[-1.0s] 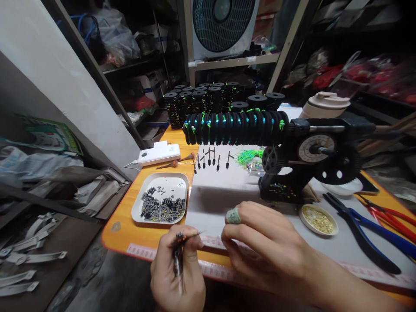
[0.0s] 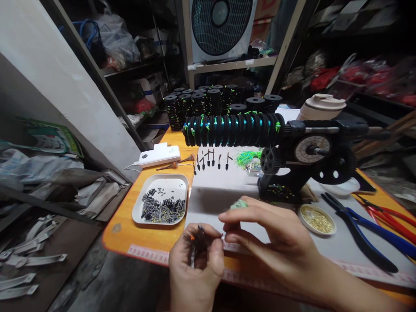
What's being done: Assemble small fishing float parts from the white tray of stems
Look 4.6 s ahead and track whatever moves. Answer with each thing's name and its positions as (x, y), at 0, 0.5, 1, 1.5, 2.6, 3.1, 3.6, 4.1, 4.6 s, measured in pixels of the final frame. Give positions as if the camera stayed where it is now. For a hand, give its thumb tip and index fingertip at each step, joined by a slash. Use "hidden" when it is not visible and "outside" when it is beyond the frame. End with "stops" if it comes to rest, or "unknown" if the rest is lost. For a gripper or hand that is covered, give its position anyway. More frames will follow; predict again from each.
bunch of thin metal stems with small black fittings: (196, 243) (185, 248) (180, 250) (191, 228) (193, 240) (192, 264) (205, 259) (178, 271) (195, 268)
left hand: (227, 231)/(216, 236) (208, 235)/(208, 245) (193, 239)/(195, 240) (199, 218)/(204, 226) (195, 229)/(200, 236) (196, 244)/(202, 244) (206, 243)/(213, 243) (184, 258)/(193, 260) (198, 251)/(203, 261)
right hand: (231, 232)/(222, 226) (235, 235)/(227, 247) (246, 225)/(242, 233) (230, 214)/(226, 220) (224, 241)/(217, 241) (225, 236)/(217, 241) (225, 238)/(217, 240) (231, 241)/(224, 249) (225, 249)/(215, 249)

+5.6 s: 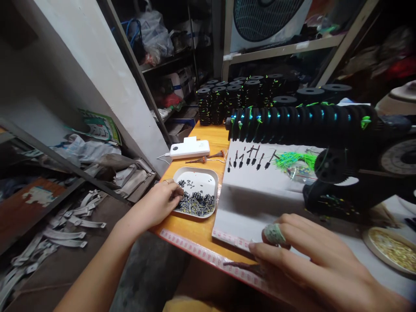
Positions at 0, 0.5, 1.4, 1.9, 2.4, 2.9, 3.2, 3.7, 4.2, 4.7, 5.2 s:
bunch of thin metal stems with small black fittings: hidden hidden (228, 232) (229, 234) (229, 236) (228, 248) (232, 239) (222, 251) (211, 249) (243, 241) (227, 237)
left hand: (180, 195)/(184, 200) (179, 194)/(180, 200) (264, 233)/(248, 238) (268, 235)/(249, 240) (268, 234)/(249, 242) (266, 237)/(265, 238) (255, 230)/(253, 246) (253, 242)/(255, 259) (228, 227)/(230, 233) (253, 231)/(258, 247) (234, 226)/(238, 244)
right hand: (273, 253)/(258, 257) (273, 247)/(260, 255) (286, 253)/(312, 273) (288, 255)/(314, 275) (283, 247)/(294, 265) (276, 234)/(271, 240) (273, 254)/(271, 247) (295, 198)/(287, 196) (254, 275)/(251, 260) (272, 228)/(263, 235) (273, 235)/(259, 239)

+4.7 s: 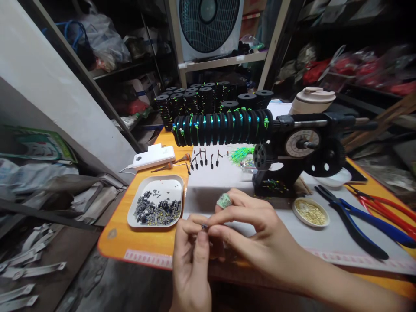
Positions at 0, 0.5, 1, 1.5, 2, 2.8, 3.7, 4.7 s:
bunch of thin metal stems with small black fittings: (194, 242) (181, 242) (187, 241) (159, 243) (205, 279) (188, 247) (181, 245) (177, 256)
bundle of thin dark tubes: (215, 262) (215, 262) (215, 262) (215, 262) (217, 261) (205, 231) (196, 232) (199, 240)
left hand: (203, 229)/(207, 243) (187, 229)/(192, 246) (193, 231)/(192, 244) (164, 234)/(167, 248) (214, 259)/(221, 263) (217, 232)/(213, 238) (198, 231)/(197, 229) (198, 236)/(195, 244)
right hand: (215, 222)/(209, 232) (217, 229)/(208, 236) (209, 247)/(202, 237) (228, 229)/(223, 234) (226, 223)/(222, 230) (221, 233)/(219, 238) (224, 233)/(217, 240) (221, 236)/(211, 241)

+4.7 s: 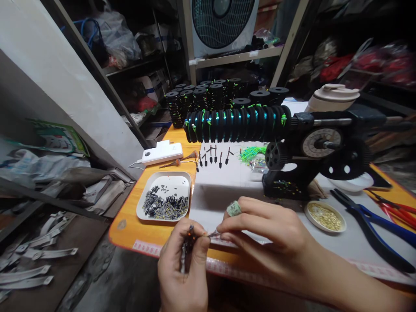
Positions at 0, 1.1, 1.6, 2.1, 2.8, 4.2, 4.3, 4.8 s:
bunch of thin metal stems with small black fittings: (187, 249) (185, 235) (204, 241) (199, 236) (201, 239) (209, 247) (204, 248) (198, 249)
bundle of thin dark tubes: (211, 235) (205, 223) hidden hidden hidden hidden hidden hidden
left hand: (207, 231)/(204, 239) (205, 226)/(203, 216) (212, 225)/(220, 239) (203, 223)/(203, 236) (207, 224)/(207, 236) (217, 228)/(219, 242) (209, 229)/(213, 244) (201, 232)/(207, 245)
right hand: (230, 232)/(220, 237) (233, 233)/(228, 238) (228, 221)/(221, 227) (231, 219)/(224, 227) (229, 224)/(220, 228) (232, 221)/(223, 227) (232, 223)/(224, 231) (229, 229)/(223, 238)

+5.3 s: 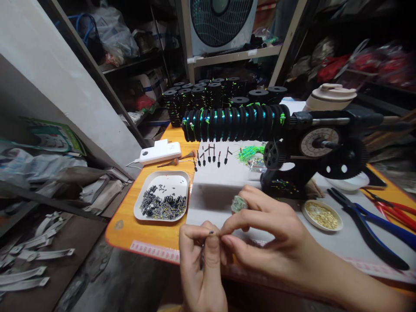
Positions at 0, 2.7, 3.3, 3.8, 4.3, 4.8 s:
bunch of thin metal stems with small black fittings: (203, 252) hidden hidden (173, 228) (189, 245) (188, 244)
small black float stem piece: hidden hidden hidden (195, 221) (209, 237) (214, 241)
left hand: (208, 234)/(213, 247) (119, 222)/(115, 236) (159, 187)/(154, 189) (195, 218)/(192, 211) (210, 237)/(204, 233) (217, 241)/(208, 241)
right hand: (227, 232)/(225, 240) (229, 220)/(221, 229) (214, 231)/(204, 229) (228, 233)/(214, 246) (236, 231)/(221, 240) (234, 230)/(220, 238)

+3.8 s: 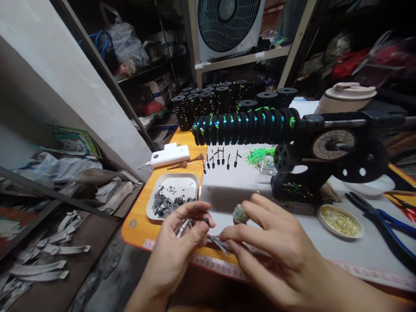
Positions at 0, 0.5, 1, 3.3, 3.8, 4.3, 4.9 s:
bunch of thin metal stems with small black fittings: (185, 227) (200, 244) (200, 243) hidden (214, 236) (213, 241) (193, 256)
small black float stem piece: (207, 221) (221, 237) (226, 241) (245, 159) stops
left hand: (206, 219)/(203, 212) (222, 237)/(215, 234) (229, 242)/(219, 242) unknown
right hand: (239, 234)/(225, 246) (247, 232)/(232, 240) (245, 231)/(231, 239) (220, 259)/(209, 252) (232, 225)/(229, 231) (234, 228)/(231, 236) (232, 230)/(224, 238)

